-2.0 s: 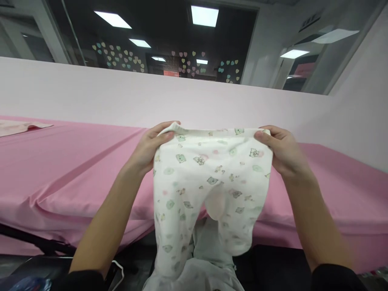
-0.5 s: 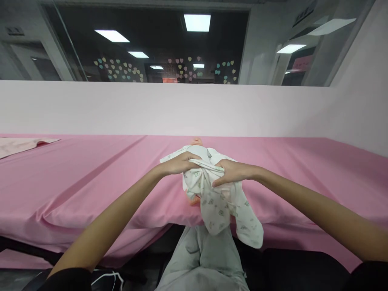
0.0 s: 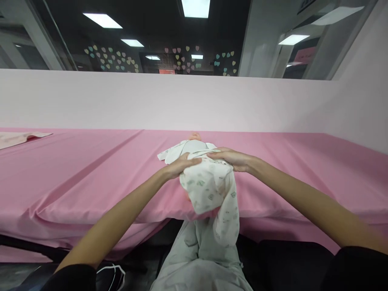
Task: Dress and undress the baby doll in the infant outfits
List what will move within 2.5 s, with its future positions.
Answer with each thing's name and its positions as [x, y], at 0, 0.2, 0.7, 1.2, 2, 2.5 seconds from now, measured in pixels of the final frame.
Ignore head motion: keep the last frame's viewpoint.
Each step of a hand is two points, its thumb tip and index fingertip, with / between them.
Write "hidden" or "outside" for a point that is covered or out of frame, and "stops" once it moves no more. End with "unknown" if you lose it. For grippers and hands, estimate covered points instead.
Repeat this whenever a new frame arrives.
white printed baby pants: [212, 184] [206, 177] [199, 170] [202, 173] [202, 172] [208, 155]
left hand: [203, 161]/[206, 159] [193, 144]/[204, 150] [184, 150]/[189, 149] [188, 151]/[192, 149] [187, 155]/[192, 153] [179, 155]/[179, 150]
right hand: [206, 161]/[204, 159] [198, 157]/[196, 154] [185, 152]/[184, 149] [188, 154]/[191, 156] [194, 157]/[192, 155] [210, 132]/[212, 135]

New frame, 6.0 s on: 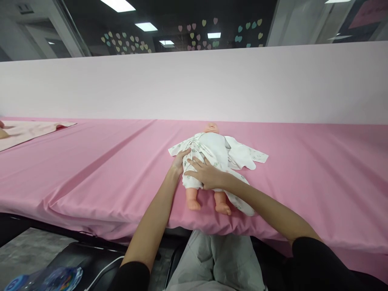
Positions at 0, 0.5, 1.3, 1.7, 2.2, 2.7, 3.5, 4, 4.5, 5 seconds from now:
white printed baby pants: [206, 176] [214, 171] [216, 175] [217, 176] [219, 184] [219, 180] [218, 179] [218, 176] [218, 175] [216, 174]
left hand: [192, 150]/[194, 148] [191, 145]/[195, 146] [212, 162]/[213, 156] [202, 163]/[207, 151] [215, 167]/[213, 169] [212, 166]/[217, 156] [212, 153]/[213, 151] [216, 162]/[218, 152] [222, 169]/[224, 155] [219, 159]/[222, 155]
right hand: [204, 184]/[185, 174] [220, 161]/[216, 161] [215, 156]/[222, 158] [223, 161]/[224, 160] [223, 162]/[226, 162] [226, 163]/[224, 156] [222, 172]/[217, 166] [224, 160]/[221, 157] [224, 159]/[223, 155] [221, 166]/[218, 159]

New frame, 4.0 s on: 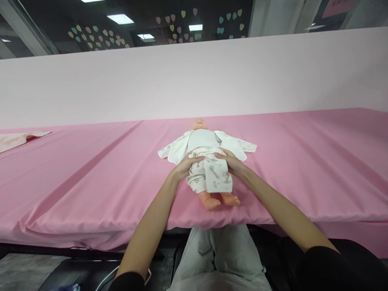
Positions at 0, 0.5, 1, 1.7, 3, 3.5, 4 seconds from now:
left hand: [206, 158]/[208, 148] [213, 164]/[214, 150] [210, 155]/[212, 151] [199, 159]/[200, 161] [208, 173]/[220, 164] [209, 155]/[216, 145] [214, 160]/[218, 138]
right hand: [214, 156]/[211, 152] [214, 155]/[213, 150] [212, 162]/[208, 155] [221, 155]/[217, 152] [213, 156]/[214, 145] [210, 163]/[206, 154] [215, 158]/[212, 155]

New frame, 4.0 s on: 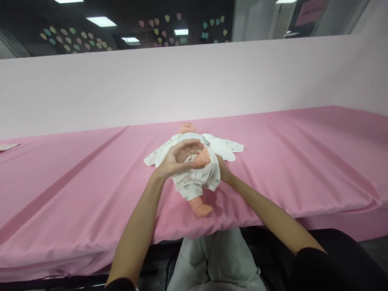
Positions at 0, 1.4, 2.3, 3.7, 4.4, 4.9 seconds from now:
white printed baby pants: [197, 175] [197, 173] [206, 174] [183, 183] [187, 176] [194, 172]
left hand: [198, 166]/[201, 143] [223, 183]/[224, 181] [203, 162]/[202, 160] [194, 154]/[191, 157] [175, 148]/[172, 155] [178, 155]/[178, 159]
right hand: [203, 161]/[200, 158] [218, 149]/[224, 152] [216, 154]/[222, 149] [187, 150]/[193, 154] [205, 152]/[211, 154] [206, 144]/[215, 150]

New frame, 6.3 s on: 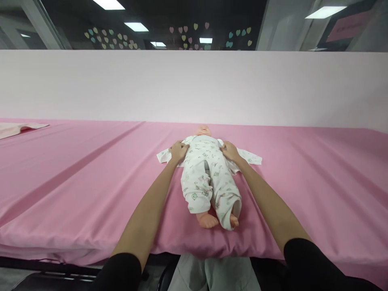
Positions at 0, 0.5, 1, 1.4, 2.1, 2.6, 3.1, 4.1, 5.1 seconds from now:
white long-sleeved baby shirt: [204, 145] [205, 145] [215, 146] [213, 147] [206, 151] stops
left hand: [188, 144]/[186, 151] [183, 141]/[181, 141] [204, 139]/[207, 132] [202, 151]/[198, 152] [202, 134]/[201, 136] [204, 130]/[204, 132] [203, 135]/[206, 134] [203, 132]/[204, 132] [205, 136]/[205, 131]
right hand: [221, 148]/[222, 150] [223, 142]/[227, 143] [232, 149]/[236, 148] [232, 140]/[229, 134] [205, 135]/[207, 136] [211, 131]/[207, 130] [209, 133]/[205, 133] [205, 134]/[206, 129] [209, 133]/[210, 132]

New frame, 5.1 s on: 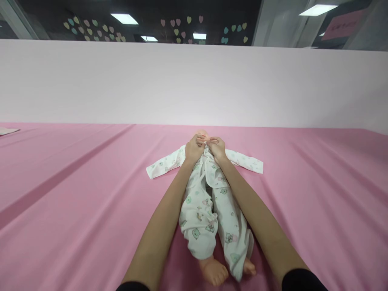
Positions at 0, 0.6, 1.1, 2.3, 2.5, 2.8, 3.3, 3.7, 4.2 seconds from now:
left hand: [204, 144]/[204, 139] [200, 152]/[203, 146] [206, 155]/[207, 155] [202, 157]/[203, 153] [202, 157]/[201, 153] [203, 158]/[203, 155] [205, 173]/[207, 168] [205, 168]/[207, 166] [206, 169]/[206, 162]
right hand: [208, 141]/[209, 139] [205, 152]/[206, 148] [211, 155]/[206, 158] [209, 158]/[207, 158] [208, 158]/[206, 158] [210, 156]/[207, 156] [212, 167]/[209, 159] [214, 168]/[212, 174] [211, 169]/[211, 172]

